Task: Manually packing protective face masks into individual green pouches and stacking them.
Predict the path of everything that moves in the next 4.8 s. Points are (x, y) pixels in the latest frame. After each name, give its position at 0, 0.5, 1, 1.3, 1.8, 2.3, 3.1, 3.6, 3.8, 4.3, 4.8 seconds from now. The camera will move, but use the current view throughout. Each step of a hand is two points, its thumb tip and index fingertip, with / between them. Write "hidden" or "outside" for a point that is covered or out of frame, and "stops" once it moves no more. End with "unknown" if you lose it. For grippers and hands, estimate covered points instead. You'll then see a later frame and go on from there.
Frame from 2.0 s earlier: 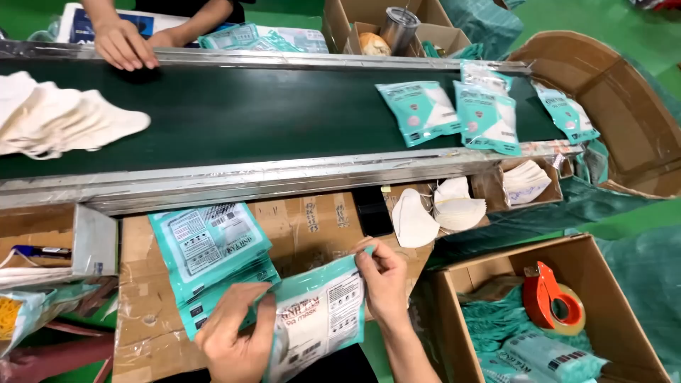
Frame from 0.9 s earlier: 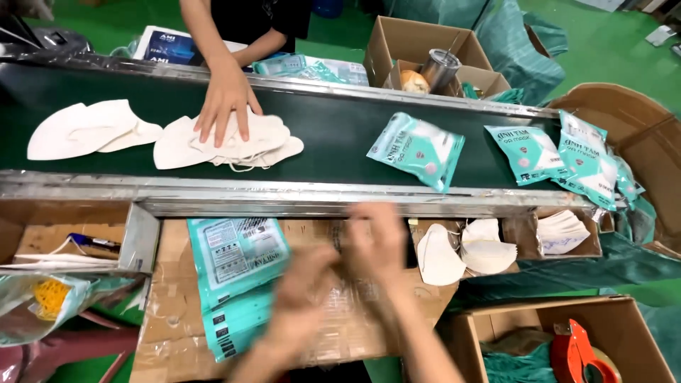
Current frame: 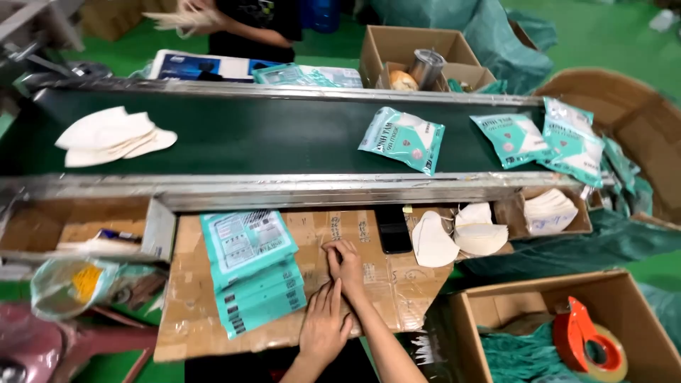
stack of white masks: (113, 136) (113, 136) (113, 136) (113, 136) (113, 136) (113, 136) (113, 136) (218, 136) (251, 129) (377, 254) (364, 265)
left hand: (351, 317)/(335, 279) (356, 323)/(339, 287) (368, 329)/(349, 296) (372, 336)/(351, 300) (379, 315)/(356, 281) (377, 304)/(358, 271) (335, 282)/(334, 266) (247, 162)/(209, 117) (270, 145)/(273, 129) (358, 273)/(333, 208) (356, 287)/(342, 237)
right hand: (330, 249)/(327, 247) (336, 253)/(332, 252) (350, 255)/(345, 253) (350, 258)/(345, 256) (350, 244)/(345, 244) (351, 233)/(348, 232) (337, 245)/(333, 244) (333, 244)/(329, 242) (337, 244)/(334, 243) (374, 260)/(378, 241) (357, 284)/(376, 233)

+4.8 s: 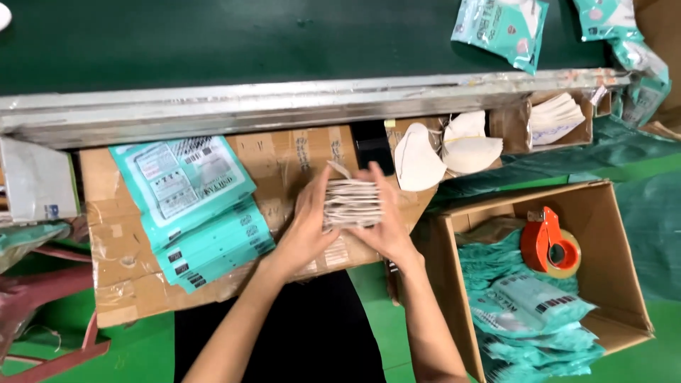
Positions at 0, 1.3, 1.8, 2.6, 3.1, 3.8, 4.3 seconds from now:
stack of white masks: (352, 202) (332, 209) (332, 218) (327, 213) (334, 205) (342, 223) (355, 185)
left hand: (341, 229)/(325, 167) (343, 247)/(332, 213) (317, 210)/(315, 218) (276, 205)/(289, 202) (351, 240)/(326, 195) (335, 237)/(309, 179) (257, 211)/(255, 190)
right hand: (342, 226)/(373, 164) (345, 208)/(346, 206) (354, 219)/(353, 220) (403, 205)/(388, 191) (368, 214)/(354, 200) (326, 242)/(353, 179) (374, 186)/(367, 178)

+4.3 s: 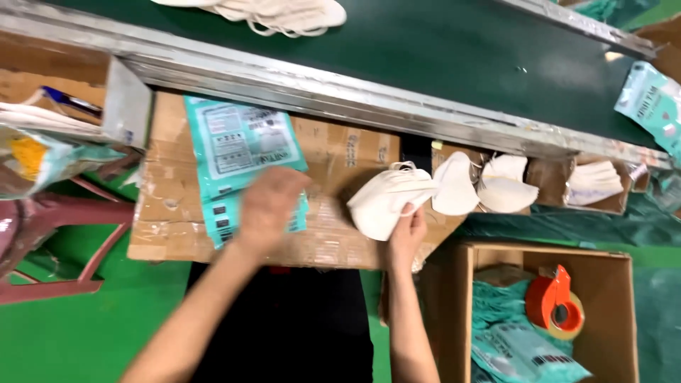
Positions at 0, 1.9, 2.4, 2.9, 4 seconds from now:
green mask pouch: (245, 144) (352, 168) (345, 265) (333, 275) (335, 266)
stack of white masks: (389, 200) (355, 175) hidden hidden hidden
right hand: (409, 205)/(403, 196) (366, 222)/(360, 217) (417, 266)/(453, 247) (375, 255)/(377, 257) (362, 271)/(364, 272)

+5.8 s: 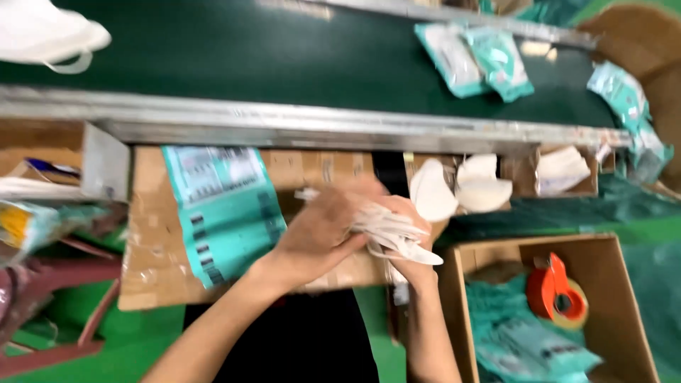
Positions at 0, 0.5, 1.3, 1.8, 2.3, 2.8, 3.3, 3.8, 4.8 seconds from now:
green mask pouch: (216, 173) (216, 173) (207, 177) (226, 200) (268, 180) (305, 196) (330, 234) (324, 261) (436, 79)
stack of white masks: (381, 226) (359, 233) (341, 210) (274, 238) (295, 243) (312, 205) hidden hidden hidden
stack of white masks: hidden hidden hidden hidden hidden (66, 55) (66, 55) (66, 55) (183, 43)
left hand: (363, 235)/(387, 206) (358, 258)/(331, 196) (231, 205)/(230, 200) (247, 215)/(248, 207) (282, 231)/(280, 218) (331, 262)/(331, 245) (301, 238)/(296, 227) (299, 240)/(296, 235) (226, 63)/(225, 59)
right hand: (368, 234)/(378, 203) (350, 247)/(387, 197) (362, 200)/(353, 188) (296, 215)/(295, 209) (316, 220)/(325, 195) (337, 234)/(333, 222) (369, 229)/(393, 202) (357, 235)/(359, 238) (332, 184)/(330, 167)

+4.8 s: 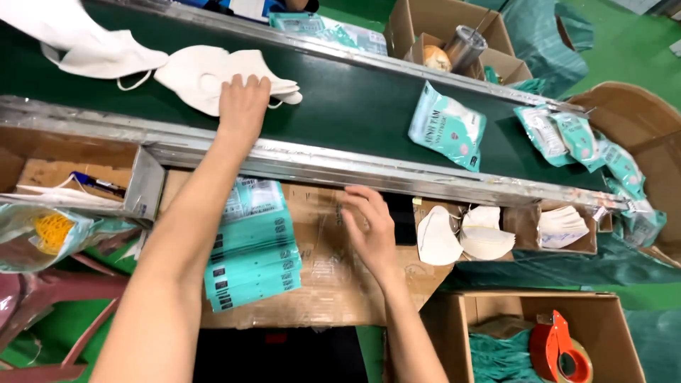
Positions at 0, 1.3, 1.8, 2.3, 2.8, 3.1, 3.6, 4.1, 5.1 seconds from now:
green mask pouch: (251, 200) (251, 200) (251, 200) (239, 207) (288, 216) (300, 215) (327, 225) (354, 264) (369, 228)
stack of white masks: (226, 80) (375, 275) (373, 253) (291, 240) (323, 266) (333, 257) (337, 232) hidden hidden
left hand: (258, 98)/(258, 95) (365, 299)/(339, 229) (327, 267)/(334, 237) (263, 220)/(262, 218) (312, 274)/(315, 264) (314, 262)/(306, 250) (359, 313)/(361, 301) (326, 261)/(325, 251) (329, 215)/(321, 181)
right hand: (346, 213)/(346, 197) (362, 295)/(395, 247) (390, 261)/(390, 247) (309, 229)/(308, 217) (335, 253)/(340, 241) (346, 246)/(360, 228) (357, 262)/(351, 264) (395, 260)/(408, 243) (387, 220)/(394, 220)

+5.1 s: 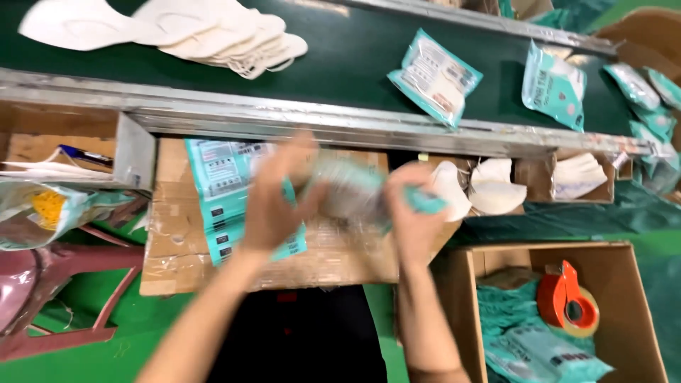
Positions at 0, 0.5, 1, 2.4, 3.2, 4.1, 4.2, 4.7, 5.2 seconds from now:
green mask pouch: (367, 194) (400, 64) stops
green mask pouch: (226, 168) (226, 168) (226, 168) (223, 201) (311, 197) (384, 261) (366, 258) (354, 279) (431, 93)
stack of white masks: (223, 32) (279, 72) (372, 229) (289, 228) (338, 231) (347, 260) (340, 264) hidden hidden
left hand: (324, 182)/(313, 145) (280, 78)/(285, 68) (366, 263)/(346, 195) (262, 212)/(261, 211) (317, 232)/(309, 219) (306, 248)/(304, 238) (287, 247)/(282, 231) (311, 255)/(310, 250) (285, 86)/(233, 9)
right hand: (386, 184)/(393, 184) (367, 185)/(379, 159) (362, 251)/(381, 205) (301, 202)/(300, 193) (352, 221)/(363, 203) (380, 243)/(395, 220) (385, 241)/(393, 225) (375, 239)/(374, 238) (402, 122)/(425, 100)

